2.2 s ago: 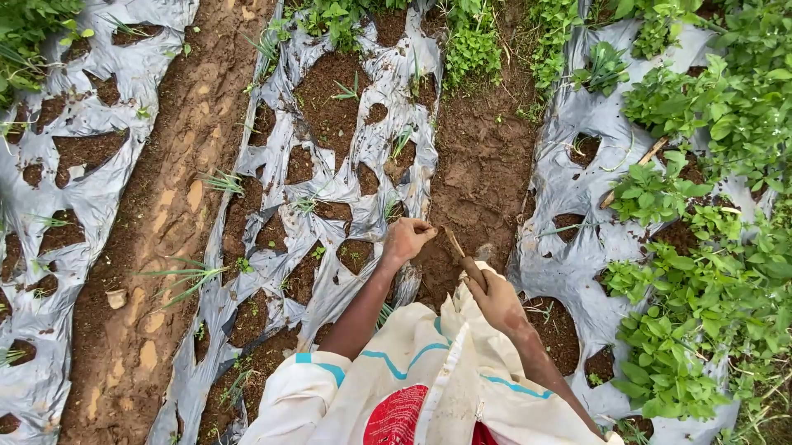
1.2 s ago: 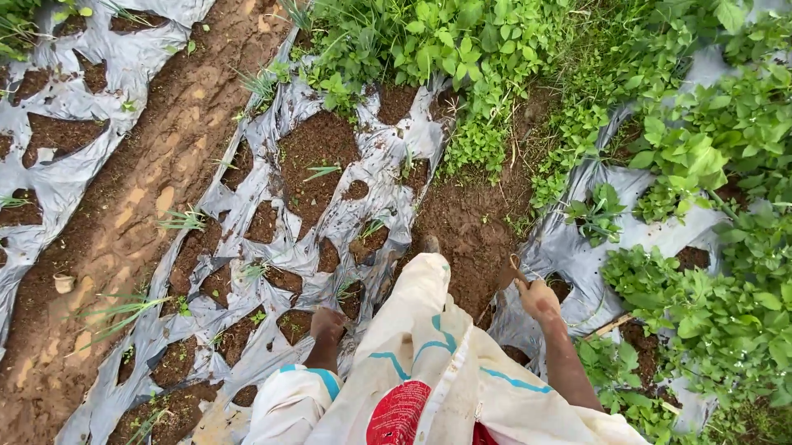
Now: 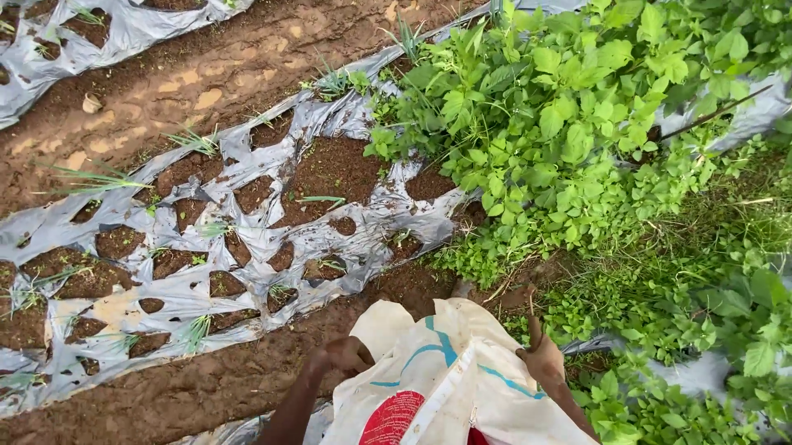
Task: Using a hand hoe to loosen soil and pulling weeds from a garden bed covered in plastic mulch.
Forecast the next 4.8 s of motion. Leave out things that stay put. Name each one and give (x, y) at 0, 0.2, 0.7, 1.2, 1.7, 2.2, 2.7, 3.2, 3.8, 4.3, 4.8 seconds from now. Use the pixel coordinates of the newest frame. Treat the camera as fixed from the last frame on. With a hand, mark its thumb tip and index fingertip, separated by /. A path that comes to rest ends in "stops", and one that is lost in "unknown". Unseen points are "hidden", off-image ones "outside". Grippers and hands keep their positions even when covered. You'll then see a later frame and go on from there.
hand hoe with wooden handle: (533, 321) (531, 304) (460, 233) (406, 197) (382, 200) (379, 193) stops
bunch of leafy green weeds: (386, 142) (386, 142) (386, 142) (386, 142) (386, 142) (386, 142) (386, 142) (372, 139) (361, 154) stops
left hand: (370, 370)/(374, 371) (381, 394)/(388, 394) (360, 322)/(362, 317) (377, 209)/(373, 200) (376, 209)/(366, 204) (390, 200)/(384, 195) (390, 169)/(379, 162) (381, 150)/(379, 149) (368, 158)/(368, 157) stops
right hand: (517, 352)/(530, 347) (529, 336)/(537, 332) (459, 254)/(478, 251) (411, 207)/(423, 214) (387, 205)/(393, 207) (405, 174)/(409, 168) (406, 161)/(407, 157) (406, 153)/(408, 150) (411, 143)/(407, 140) (398, 152)/(396, 146) (397, 158)/(386, 149)

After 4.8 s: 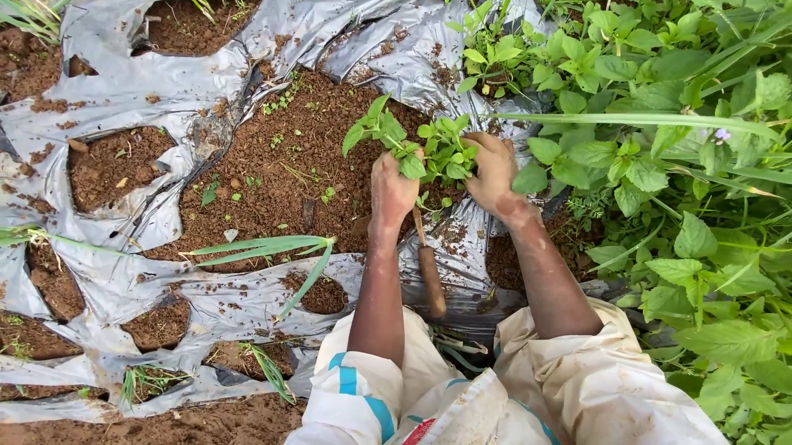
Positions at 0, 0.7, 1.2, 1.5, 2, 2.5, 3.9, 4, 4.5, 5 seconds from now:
bunch of leafy green weeds: (396, 141) (407, 139) (413, 136) (446, 136) (512, 146) (544, 143) (485, 142) (464, 137) (417, 108) (440, 112)
left hand: (410, 160)/(408, 161) (419, 149)/(413, 143) (418, 148)/(413, 138) (454, 143)/(452, 141) (460, 155)/(455, 135) (463, 165)/(463, 155) (483, 204)/(469, 138) (479, 172)/(472, 133) (440, 144)/(446, 151) (454, 156)/(444, 168)
right hand: (475, 168)/(461, 142) (465, 167)/(466, 162) (457, 167)/(466, 149) (468, 166)/(479, 146) (511, 168)/(505, 154) (561, 141)/(547, 132) (453, 187)/(458, 168) (440, 185)/(439, 164) (516, 90)/(547, 56) (554, 64)/(555, 65)

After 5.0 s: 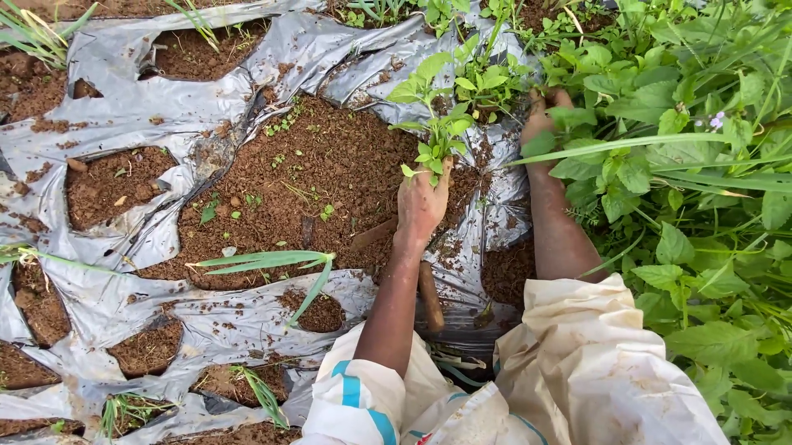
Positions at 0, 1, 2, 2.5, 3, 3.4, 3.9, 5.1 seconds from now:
bunch of leafy green weeds: (436, 130) (440, 128) (442, 124) (442, 121) (440, 123) (416, 120) (412, 125) (416, 132)
left hand: (450, 170)/(440, 183) (445, 173)/(440, 173) (454, 168)/(442, 173) (451, 163)/(443, 172) (453, 163)/(445, 173) (434, 153)/(433, 168) (436, 145)/(423, 123) (440, 161)/(426, 173)
right hand: (537, 89)/(538, 90) (493, 101)/(509, 82) (482, 96)/(509, 93) (564, 81)/(596, 98) (518, 90)/(520, 61) (525, 80)/(548, 64) (438, 164)/(436, 148) (520, 73)/(520, 66)

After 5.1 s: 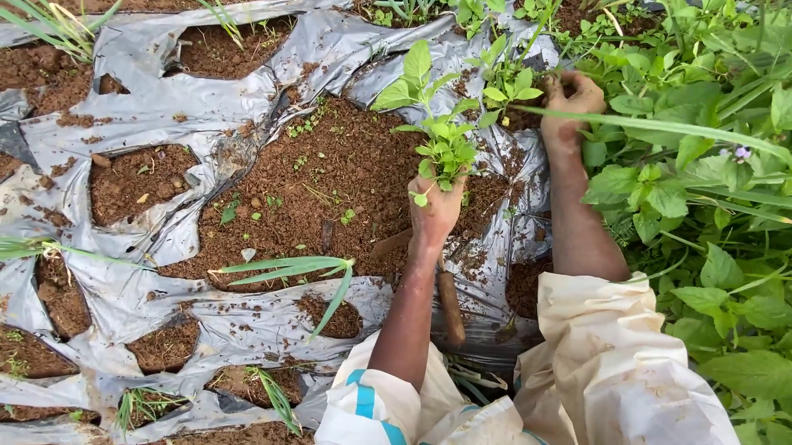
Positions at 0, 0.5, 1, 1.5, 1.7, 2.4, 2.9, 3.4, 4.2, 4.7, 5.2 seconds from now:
left hand: (465, 170)/(450, 181) (467, 177)/(437, 166) (468, 171)/(448, 160) (470, 170)/(454, 160) (470, 176)/(438, 163) (461, 164)/(446, 157) (461, 173)/(443, 162) stops
right hand: (553, 79)/(553, 72) (542, 68)/(538, 61) (522, 64)/(520, 66) (529, 101)/(519, 53) (509, 76)/(512, 66) (562, 63)/(575, 64) (522, 115)/(517, 96) (525, 96)/(544, 68) (501, 97)/(498, 77) (579, 83)/(597, 82) (572, 71)/(582, 60)

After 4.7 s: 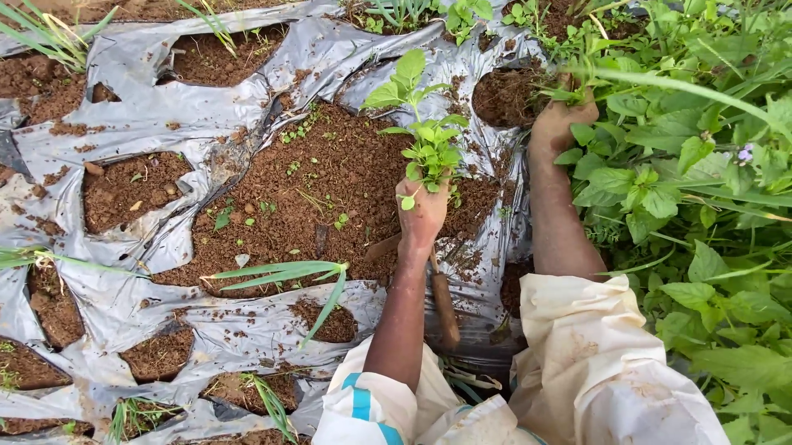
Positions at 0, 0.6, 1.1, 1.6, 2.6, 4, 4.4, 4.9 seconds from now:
hand hoe with wooden handle: (437, 276) (437, 276) (437, 276) (437, 276) (437, 276) (444, 236) (466, 237) (476, 259)
bunch of leafy green weeds: (427, 141) (420, 139) (432, 152) (433, 200) (347, 276) (365, 196) (366, 200) (355, 225)
left hand: (448, 171)/(431, 163) (442, 164)/(430, 160) (440, 183)/(465, 175) (460, 235)/(437, 215) (411, 281)/(397, 271) (380, 235)/(390, 220) (362, 232)/(372, 213) (367, 245)/(362, 225)
right hand: (567, 83)/(584, 82) (559, 72)/(568, 61) (469, 142)/(458, 129) (507, 215)/(504, 210) (477, 302)/(488, 292) (450, 274)/(452, 269) (460, 275)/(461, 281) (475, 294)/(457, 298)

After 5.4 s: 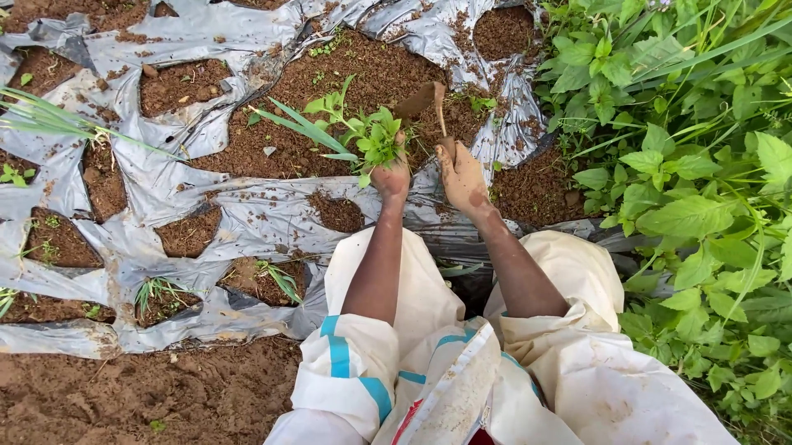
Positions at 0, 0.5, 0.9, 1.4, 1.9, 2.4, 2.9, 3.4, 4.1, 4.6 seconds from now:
bunch of leafy green weeds: (371, 133) (362, 151) (373, 144) (390, 145) (462, 173) (462, 147) (474, 150) (433, 185) (580, 156) (565, 139)
left hand: (403, 142)/(383, 136) (406, 160)/(391, 146) (407, 144)/(391, 127) (420, 174)/(423, 166) (493, 183)/(486, 195) (459, 163)/(474, 157) (477, 168)/(486, 170) (470, 192)/(475, 193) (610, 187)/(580, 193) (590, 166)/(564, 184)
right hand: (446, 147)/(451, 145) (465, 120)/(468, 128) (493, 78)/(492, 66) (476, 104)/(471, 97) (494, 191)/(492, 169) (572, 139)/(592, 129) (601, 122)/(600, 116) (573, 137)/(566, 136) (610, 215)/(599, 202) (574, 268)/(571, 272)

